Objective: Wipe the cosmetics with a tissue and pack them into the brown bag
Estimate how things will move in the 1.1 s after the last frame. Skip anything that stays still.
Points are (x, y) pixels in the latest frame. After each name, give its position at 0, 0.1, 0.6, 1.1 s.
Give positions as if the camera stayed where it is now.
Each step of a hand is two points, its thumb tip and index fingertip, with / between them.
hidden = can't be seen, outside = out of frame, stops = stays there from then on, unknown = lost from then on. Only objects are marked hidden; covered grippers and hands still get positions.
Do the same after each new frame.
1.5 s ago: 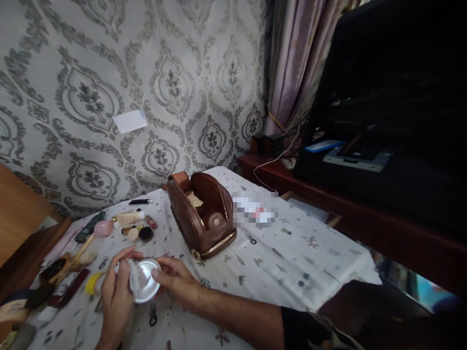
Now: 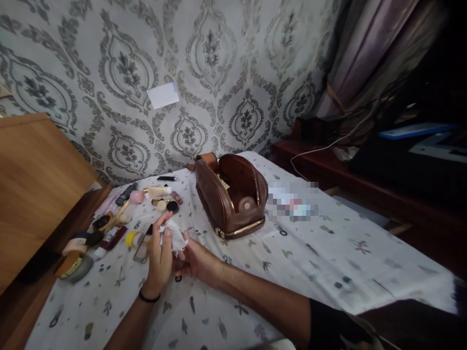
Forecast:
white tissue: (174, 236) (176, 235) (192, 244) (173, 237)
round pink compact: hidden (181, 243) (187, 228) (185, 234)
left hand: (166, 228)/(169, 214) (169, 230)/(170, 212) (188, 243)/(193, 223) (167, 230)/(169, 222)

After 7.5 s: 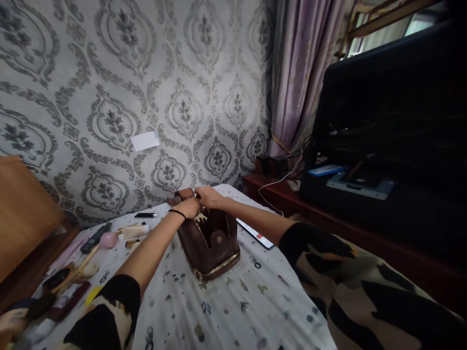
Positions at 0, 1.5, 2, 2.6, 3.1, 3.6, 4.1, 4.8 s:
white tissue: hidden hidden hidden (64, 291) (146, 322) (155, 292) (173, 293) (150, 288)
square gold and black compact: (57, 279) hidden hidden (86, 258) (166, 272) (163, 275) (159, 286) (153, 304)
right hand: (195, 201)/(195, 197) (151, 330)/(137, 328) (152, 330)/(140, 327) (145, 304)/(140, 299) (173, 260)/(162, 269) (169, 267)/(155, 276) (167, 270)/(157, 276) (159, 280)/(154, 283)

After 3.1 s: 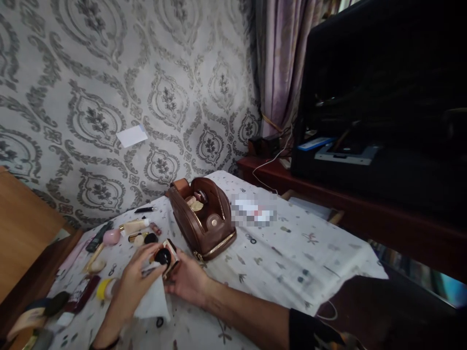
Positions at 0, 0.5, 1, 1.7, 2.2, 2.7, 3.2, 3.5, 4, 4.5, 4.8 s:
white tissue: (153, 301) (159, 276) (176, 275) (154, 274) (152, 269) (158, 266) (152, 263) (146, 262) (151, 270) (142, 275) (140, 271)
square gold and black compact: (166, 257) (164, 260) (161, 269) (156, 286) (158, 266) (161, 255) (157, 264) (159, 263) (158, 254) (158, 261) (158, 263)
left hand: (162, 263)/(161, 247) (148, 262)/(150, 251) (170, 271)/(173, 250) (152, 261)/(155, 250) (146, 261)/(151, 261) (160, 266)/(149, 243) (150, 263)/(150, 252) (143, 262)/(147, 250) (156, 269)/(144, 244) (145, 267)/(148, 249) (145, 264)/(145, 246)
right hand: (173, 246)/(163, 255) (170, 253)/(158, 262) (170, 257)/(160, 262) (161, 265)/(157, 269) (170, 251)/(160, 255) (173, 248)/(162, 249) (169, 251)/(159, 256) (171, 250)/(160, 256) (170, 250)/(162, 257) (167, 250)/(163, 251) (169, 250)/(164, 256)

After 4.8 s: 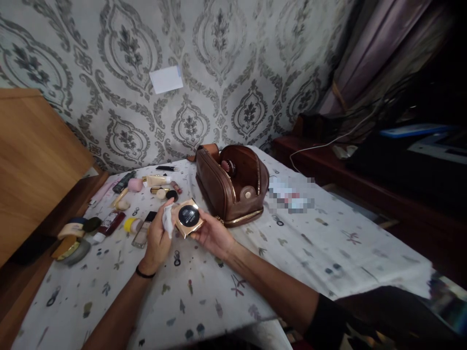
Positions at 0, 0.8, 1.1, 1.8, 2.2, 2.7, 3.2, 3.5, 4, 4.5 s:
white tissue: (168, 220) (172, 223) (169, 222) (178, 215) (175, 221) (170, 219) (177, 211) (177, 214) (173, 217) (170, 215)
square gold and black compact: (188, 217) (192, 213) (189, 214) (188, 208) (190, 209) (187, 210) (186, 205) (190, 206) (187, 208) (186, 215)
left hand: (173, 215)/(173, 199) (175, 221)/(178, 206) (170, 218)/(174, 206) (184, 221)/(169, 194) (173, 221)/(177, 204) (167, 221)/(172, 202) (182, 220)/(166, 193) (178, 216)/(175, 199) (175, 215)/(177, 205) (170, 213)/(173, 205)

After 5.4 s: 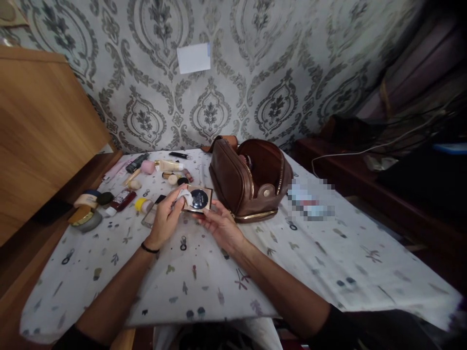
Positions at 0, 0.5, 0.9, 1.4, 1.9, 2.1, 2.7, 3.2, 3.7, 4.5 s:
white tissue: (184, 197) (185, 200) (184, 200) (179, 201) (182, 199) (184, 200) (185, 202) (186, 202) (189, 206) (185, 203)
square gold and black compact: (198, 199) (200, 197) (202, 196) (198, 201) (199, 202) (201, 201) (202, 198) (202, 198) (202, 198) (196, 213)
right hand: (203, 209)/(208, 202) (207, 205)/(212, 203) (206, 205)/(213, 198) (207, 203)/(211, 203) (202, 209)/(208, 204) (203, 209)/(209, 198) (211, 201)/(214, 201) (206, 205)/(210, 196) (205, 206)/(211, 194) (195, 215)/(198, 210)

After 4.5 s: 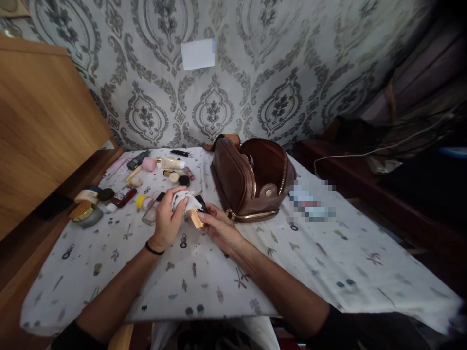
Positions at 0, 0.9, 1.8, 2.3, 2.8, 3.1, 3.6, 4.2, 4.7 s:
white tissue: (186, 201) (202, 205) (203, 211) (195, 206) (180, 200) (183, 204) (196, 207) (204, 225) (208, 227)
square gold and black compact: (197, 211) (208, 197) (209, 199) (207, 195) (200, 198) (204, 197) (208, 198) (267, 140) (254, 156)
left hand: (183, 198)/(184, 188) (197, 206)/(201, 188) (200, 214)/(203, 196) (193, 207)/(195, 194) (186, 195)/(187, 194) (189, 198)/(187, 197) (191, 213)/(197, 192) (202, 228)/(211, 213) (203, 231)/(215, 217)
right hand: (196, 214)/(198, 208) (218, 197)/(204, 202) (210, 201)/(200, 206) (212, 198)/(197, 203) (205, 204)/(200, 208) (211, 205)/(209, 206) (211, 207)/(218, 213) (275, 144)/(272, 137) (260, 159)/(256, 152)

